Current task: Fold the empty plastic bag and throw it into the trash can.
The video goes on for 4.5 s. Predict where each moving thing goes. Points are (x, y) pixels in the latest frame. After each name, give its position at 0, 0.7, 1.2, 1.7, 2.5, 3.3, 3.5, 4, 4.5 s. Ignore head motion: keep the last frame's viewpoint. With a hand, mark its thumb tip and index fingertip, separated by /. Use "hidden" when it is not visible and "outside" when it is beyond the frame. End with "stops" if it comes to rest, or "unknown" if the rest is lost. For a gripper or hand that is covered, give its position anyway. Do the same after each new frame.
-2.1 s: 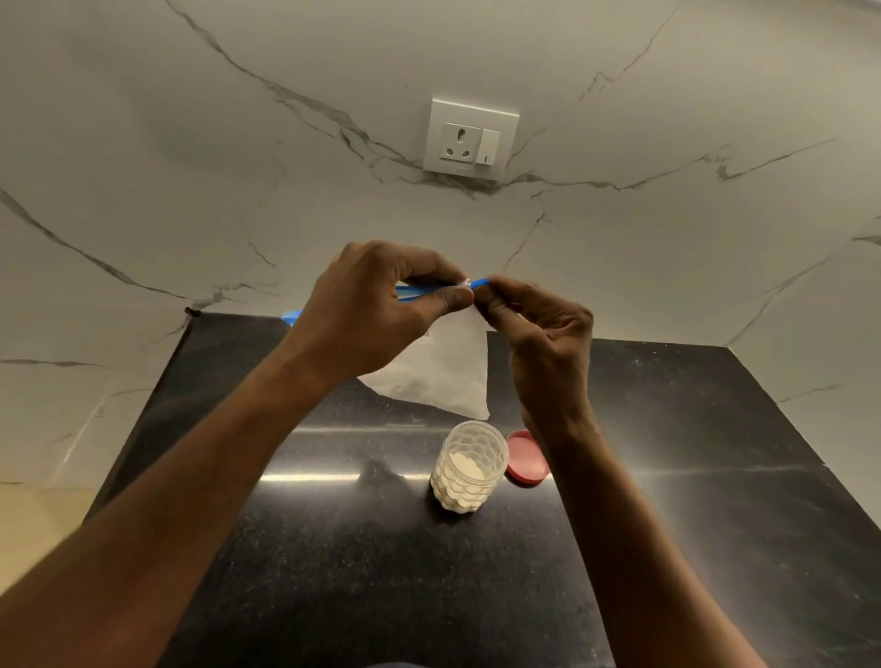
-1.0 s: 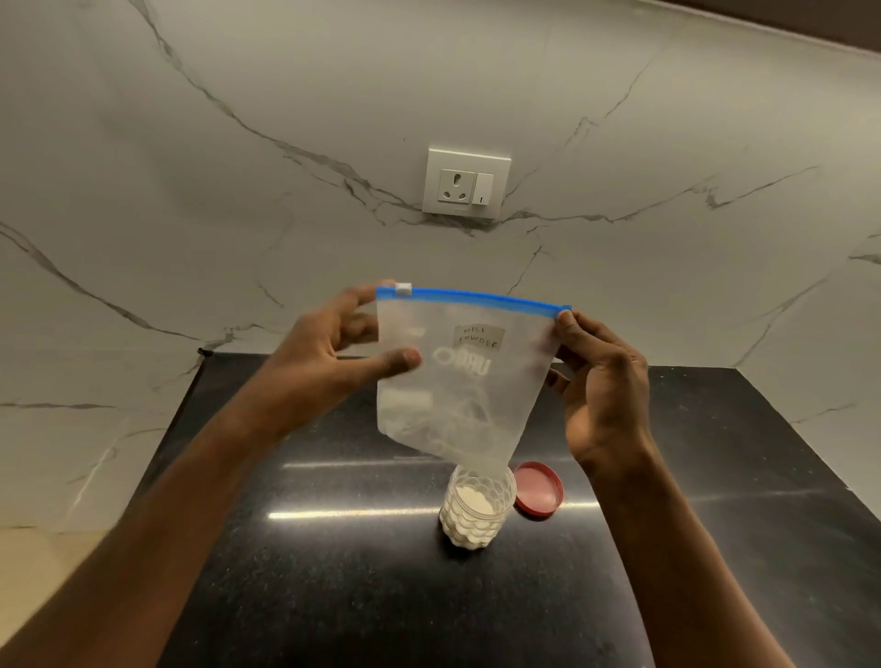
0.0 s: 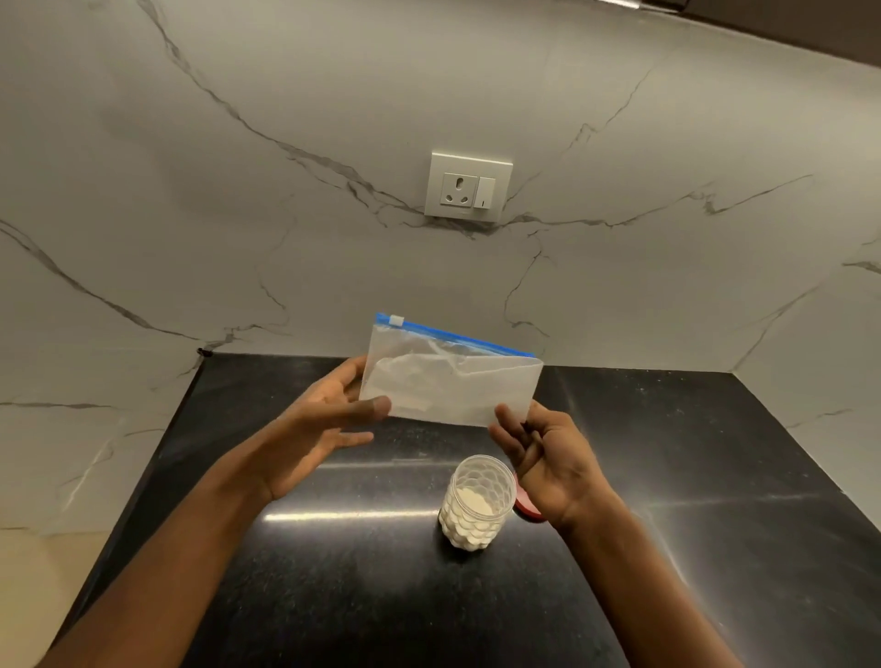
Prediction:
clear zip bag with blue seal: (452, 376) (469, 394) (442, 388) (431, 404) (440, 409) (423, 429) (401, 458) (222, 627) outside
left hand: (393, 418)/(399, 361) (436, 388)/(435, 377) (445, 385)/(439, 375) (436, 352)/(461, 360) (414, 405)/(435, 380) (406, 418)/(411, 407) (386, 434)/(393, 436) (77, 634)/(83, 637) outside
right hand: (506, 412)/(493, 398) (474, 377)/(476, 365) (446, 387)/(455, 362) (436, 395)/(435, 356) (459, 418)/(446, 388) (454, 429)/(445, 425) (434, 449)/(426, 456) outside outside

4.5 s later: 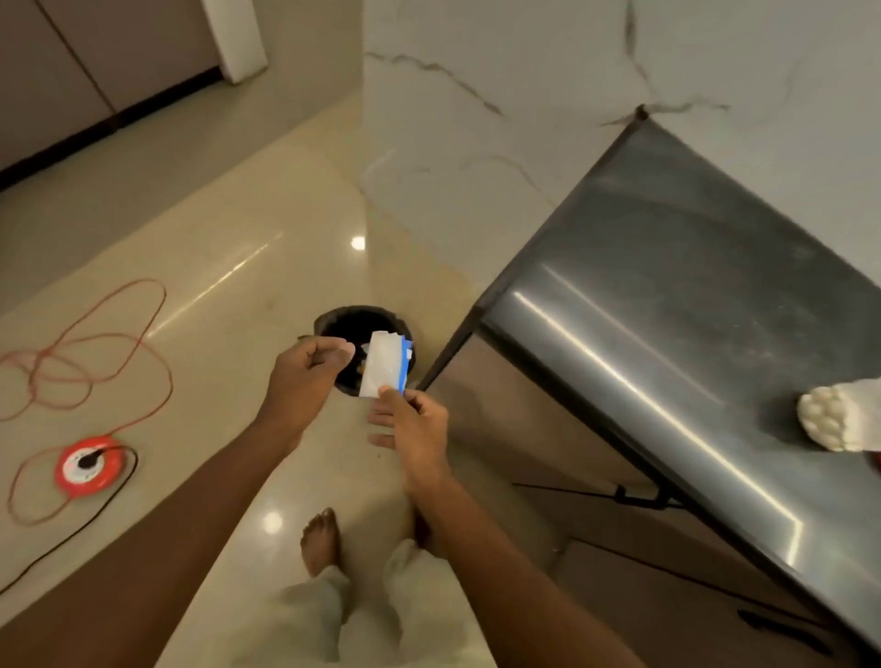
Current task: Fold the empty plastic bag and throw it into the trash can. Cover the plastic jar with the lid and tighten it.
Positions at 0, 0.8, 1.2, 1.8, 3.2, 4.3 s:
clear zip bag with blue seal: (385, 364) (359, 355) (359, 355) (359, 355) hidden hidden
clear textured plastic jar of white powder: (843, 416) (843, 416) (843, 416) (843, 416) outside (869, 413)
left hand: (349, 349)/(351, 347) (322, 381)/(318, 384) (325, 389)/(324, 383) (553, 374)/(560, 361) outside outside
right hand: (385, 390)/(381, 397) (363, 377)/(374, 376) (372, 390)/(377, 382) (640, 412)/(634, 413) outside outside

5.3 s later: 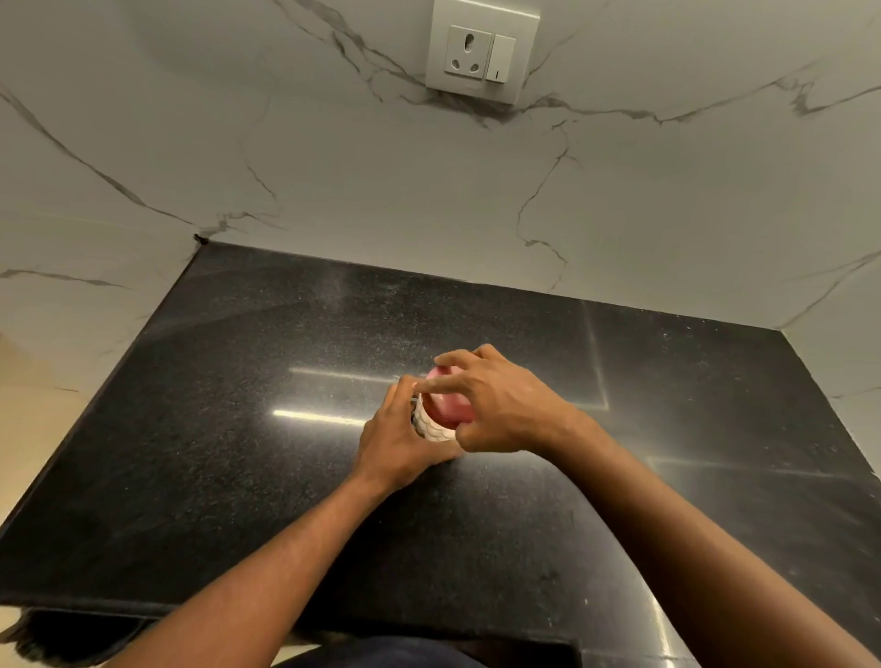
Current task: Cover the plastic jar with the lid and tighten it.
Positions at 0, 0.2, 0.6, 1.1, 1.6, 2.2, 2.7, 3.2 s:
left hand: (472, 446)/(434, 390) (473, 446)/(433, 391) (472, 447)/(430, 393) (473, 446)/(433, 392) (471, 447)/(432, 397) (474, 448)/(432, 403) (474, 448)/(432, 396) (445, 457)/(425, 395)
right hand: (453, 429)/(413, 378) (412, 378)/(474, 381) (464, 436)/(412, 395) (426, 387)/(454, 366) (411, 383)/(479, 391) (409, 400)/(479, 390) (427, 415)/(448, 361) (433, 444)/(483, 379)

